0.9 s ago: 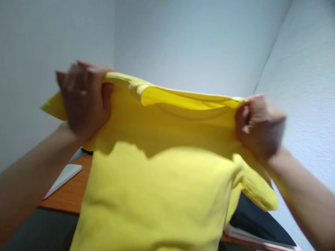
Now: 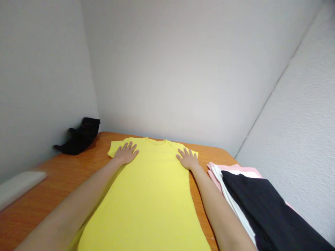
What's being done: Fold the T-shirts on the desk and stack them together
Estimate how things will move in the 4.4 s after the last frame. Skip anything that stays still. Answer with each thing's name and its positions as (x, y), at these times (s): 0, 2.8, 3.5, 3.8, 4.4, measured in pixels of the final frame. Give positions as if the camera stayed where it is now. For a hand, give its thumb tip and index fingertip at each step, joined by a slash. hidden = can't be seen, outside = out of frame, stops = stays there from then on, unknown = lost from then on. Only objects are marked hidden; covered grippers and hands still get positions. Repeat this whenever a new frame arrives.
yellow T-shirt: (149, 195) (130, 205) (128, 201) (129, 201) (127, 212)
left hand: (138, 151)/(136, 144) (96, 172)/(91, 186) (130, 151)/(131, 149) (139, 160)/(144, 154) (122, 165)/(132, 158)
right hand: (177, 155)/(179, 149) (122, 160)/(131, 152) (136, 151)/(138, 145) (138, 146)/(139, 139) (132, 156)/(136, 148)

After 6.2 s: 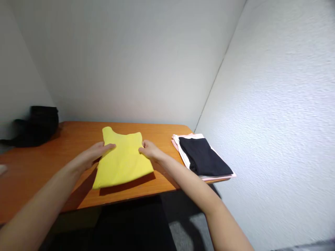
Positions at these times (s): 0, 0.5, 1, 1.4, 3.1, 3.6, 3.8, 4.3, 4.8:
yellow T-shirt: (124, 160) (209, 135) (208, 154) (202, 156) stops
black T-shirt with heart print: (34, 128) (34, 128) (34, 128) (34, 128) (99, 213) (144, 212) (157, 221) (124, 168) (129, 172)
left hand: (123, 145)/(122, 147) (197, 133)/(186, 122) (141, 140)/(138, 135) (67, 140)/(57, 135) (116, 242)/(100, 213) (34, 241)/(54, 212) unknown
right hand: (141, 150)/(140, 149) (220, 133)/(211, 125) (189, 145)/(190, 136) (187, 149)/(189, 135) (111, 220)/(108, 227) unknown

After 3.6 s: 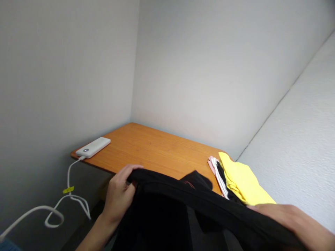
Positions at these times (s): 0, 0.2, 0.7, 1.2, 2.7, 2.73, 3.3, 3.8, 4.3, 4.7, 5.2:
black T-shirt with heart print: (183, 206) hidden (187, 165) (174, 169) (145, 156) (143, 156) (136, 156) (147, 163) (156, 164) (160, 164) (161, 165)
left hand: (135, 181)/(143, 171) (130, 160)/(130, 155) (166, 113)/(161, 107) (158, 153)/(156, 146) (149, 172)/(146, 175) (145, 173)/(142, 175) (132, 169)/(131, 174) (133, 156)/(132, 161) (139, 146)/(135, 147) (150, 149)/(152, 142) (149, 159)/(158, 153)

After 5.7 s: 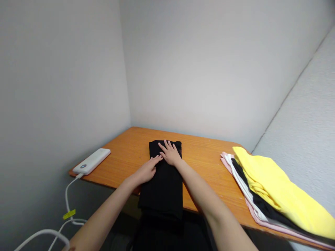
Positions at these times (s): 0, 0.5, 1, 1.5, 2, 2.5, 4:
black T-shirt with heart print: (163, 180) (165, 180) (166, 176) (173, 179) (174, 179) (174, 182) (283, 187)
left hand: (153, 169)/(162, 159) (139, 201)/(156, 195) (155, 170)/(148, 179) (159, 177)/(151, 176) (155, 197)/(152, 200) (165, 177)/(157, 180) (308, 217)/(306, 195)
right hand: (161, 154)/(160, 145) (194, 224)/(178, 199) (183, 180)/(193, 183) (200, 184)/(205, 186) (203, 199)/(205, 210) (192, 180)/(200, 181) (292, 198)/(286, 184)

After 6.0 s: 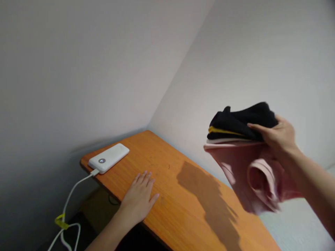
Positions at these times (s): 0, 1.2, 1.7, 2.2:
yellow T-shirt: (222, 130) (158, 123) stops
black T-shirt with heart print: (243, 119) (146, 125) stops
pink T-shirt: (254, 174) (177, 141) (210, 200) outside
plain black T-shirt: (222, 136) hidden (166, 131) (166, 131)
white T-shirt: (225, 141) hidden (166, 142) (166, 142)
right hand: (243, 117)/(252, 114) (204, 126)/(202, 126) unknown

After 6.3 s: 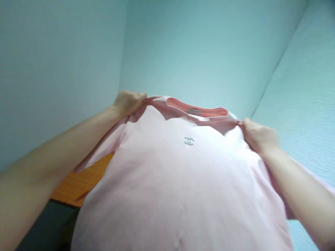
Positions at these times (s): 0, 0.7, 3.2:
pink T-shirt: (183, 181) (159, 178) (162, 199)
left hand: (145, 102)/(137, 103) (134, 148)/(134, 145) outside
right hand: (237, 124)/(241, 126) (182, 181)/(184, 173) outside

